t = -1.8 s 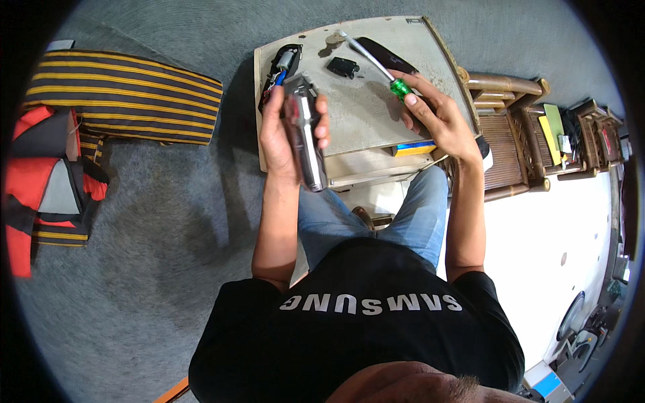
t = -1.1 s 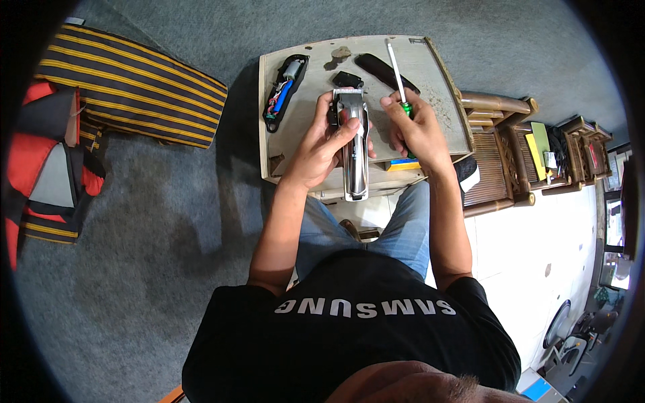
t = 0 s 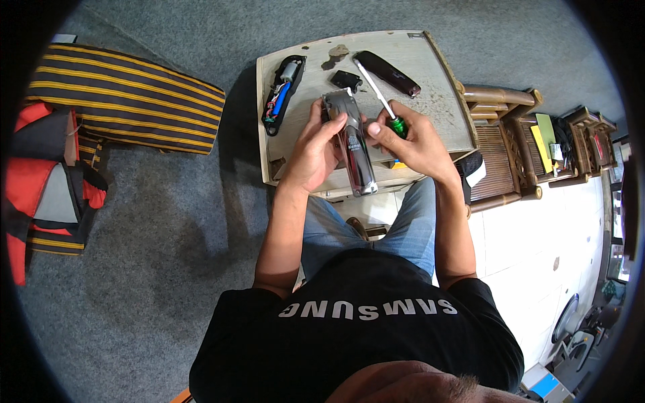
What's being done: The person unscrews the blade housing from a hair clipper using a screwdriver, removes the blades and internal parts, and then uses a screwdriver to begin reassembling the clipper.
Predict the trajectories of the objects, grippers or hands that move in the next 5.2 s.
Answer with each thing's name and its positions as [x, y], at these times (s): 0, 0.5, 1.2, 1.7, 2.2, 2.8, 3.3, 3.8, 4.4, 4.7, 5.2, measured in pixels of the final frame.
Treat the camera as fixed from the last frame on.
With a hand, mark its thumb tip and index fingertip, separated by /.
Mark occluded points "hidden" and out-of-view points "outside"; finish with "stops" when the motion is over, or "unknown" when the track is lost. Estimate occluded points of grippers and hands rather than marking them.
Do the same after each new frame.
silver hair clipper: [351, 141] [346, 127] [356, 117] [357, 117] [364, 115] [367, 117] [368, 115] [367, 120] [369, 118] [369, 118] [380, 116]
green-handled screwdriver: [387, 107] [376, 115] [384, 105] [386, 109] [392, 105] [391, 106] [392, 106] [392, 108] [397, 107] [397, 107] [411, 102]
left hand: [339, 119]/[343, 102] [336, 132]/[336, 92] [347, 124]/[320, 72] [354, 131]/[319, 71] [360, 131]/[358, 95] [366, 132]/[364, 102] [362, 128]/[366, 106] [335, 111]/[358, 107] [347, 112]/[356, 104] [347, 115]/[356, 105] [361, 127]/[363, 110]
right hand: [370, 126]/[381, 131] [365, 169]/[383, 138] [380, 152]/[389, 128] [383, 160]/[391, 133] [376, 159]/[395, 132] [374, 161]/[395, 131] [373, 161]/[394, 132] [375, 162]/[395, 133] [381, 157]/[398, 132] [380, 157]/[397, 132] [394, 148]/[407, 125]

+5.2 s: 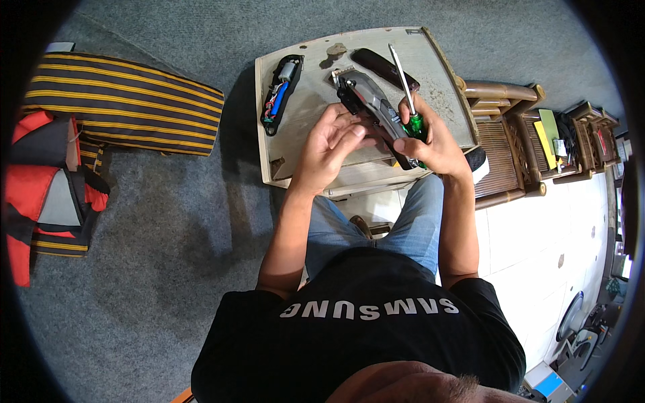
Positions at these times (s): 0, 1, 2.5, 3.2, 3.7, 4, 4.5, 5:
silver hair clipper: [379, 114] [377, 117] [368, 115] [365, 117] [376, 108] [374, 111] stops
green-handled screwdriver: [409, 99] [405, 103] [397, 103] [389, 105] [409, 101] [405, 102] stops
left hand: [359, 125]/[362, 108] [370, 132]/[360, 103] [350, 113]/[356, 105] [325, 105]/[338, 133] [362, 120]/[360, 122] [364, 126]/[363, 123] [376, 136]/[365, 126] [377, 137]/[365, 128]
right hand: [394, 146]/[406, 122] [392, 154]/[403, 128] [384, 152]/[398, 125] [379, 156]/[394, 127] [386, 142]/[404, 119] [387, 146]/[402, 122] stops

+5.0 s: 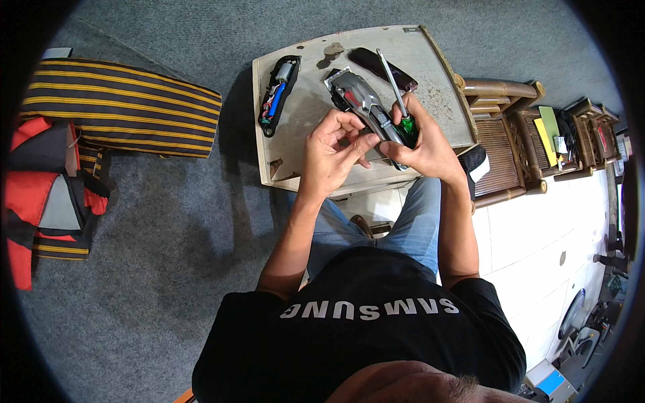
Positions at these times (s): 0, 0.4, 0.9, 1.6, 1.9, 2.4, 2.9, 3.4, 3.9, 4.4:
left hand: [375, 136]/[363, 128] [372, 133]/[363, 127] [377, 132]/[362, 106] [371, 130]/[353, 96] [361, 126]/[352, 97] stops

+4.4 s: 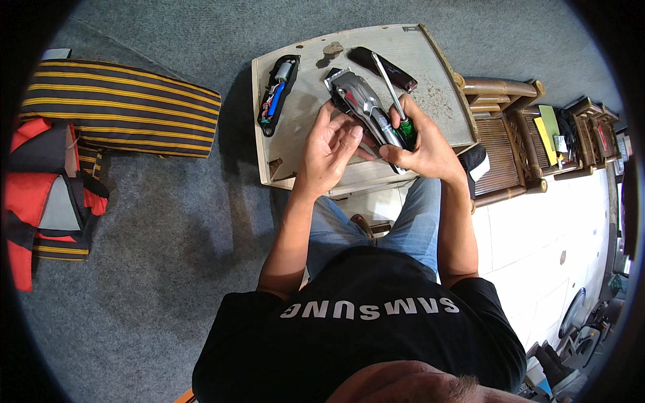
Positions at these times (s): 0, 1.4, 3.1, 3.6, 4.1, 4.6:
left hand: [361, 129]/[353, 98] [361, 128]/[354, 99] [366, 130]/[349, 92] [371, 138]/[352, 91] [368, 129]/[349, 91] [364, 130]/[350, 92]

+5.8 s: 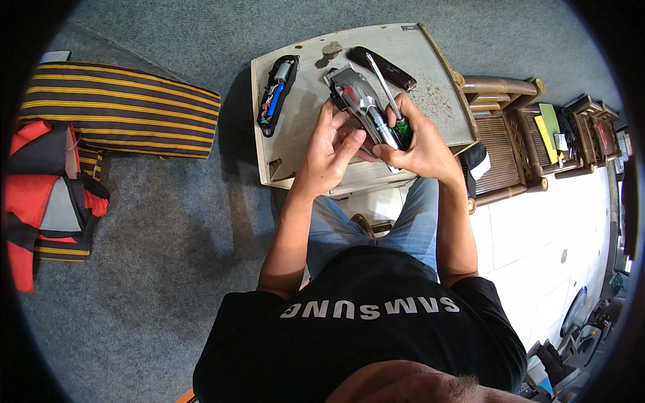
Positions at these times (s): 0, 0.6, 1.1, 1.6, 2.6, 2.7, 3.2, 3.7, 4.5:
silver hair clipper: [364, 114] [364, 114] [364, 114] [364, 114] [372, 115] [373, 118] [319, 121] [318, 124] [309, 129]
left hand: [365, 131]/[350, 91] [365, 132]/[352, 93] [364, 132]/[353, 94] [365, 131]/[353, 93] [351, 111]/[366, 110] [351, 108]/[367, 110] [315, 97]/[325, 95] [292, 96]/[333, 112] [271, 95]/[334, 98]
right hand: [378, 149]/[394, 122] [380, 151]/[396, 124] [380, 151]/[396, 125] [380, 151]/[396, 124] [387, 146]/[400, 120] [386, 149]/[397, 123] [402, 120]/[395, 109] [399, 112]/[391, 91] [411, 120]/[401, 103]

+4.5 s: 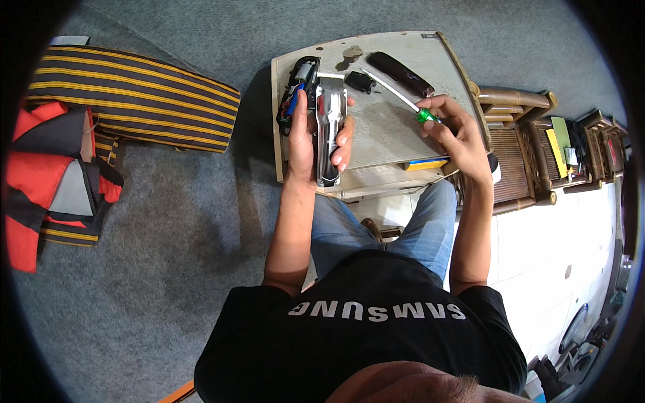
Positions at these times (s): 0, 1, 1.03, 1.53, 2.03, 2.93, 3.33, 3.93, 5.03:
silver hair clipper: [329, 130] [327, 140] [329, 141] [337, 144] [340, 145] [341, 148] [333, 148] [340, 147] [335, 143]
green-handled screwdriver: [411, 105] [419, 97] [420, 95] [393, 96] [397, 95] [397, 95] [386, 95] [400, 95] [400, 94]
left hand: [293, 94]/[355, 101] [299, 99]/[354, 125] [300, 100]/[356, 127] [314, 98]/[364, 127] [326, 99]/[365, 106] [314, 99]/[355, 98] [308, 99]/[354, 101] [319, 97]/[361, 97] [298, 98]/[360, 106]
right hand: [429, 127]/[420, 110] [415, 120]/[419, 113] [412, 118]/[419, 114] [366, 104]/[364, 99] [367, 104]/[369, 106] [367, 102]/[363, 103] [361, 108]/[362, 108] [369, 103]/[367, 104] [369, 103]/[363, 99]

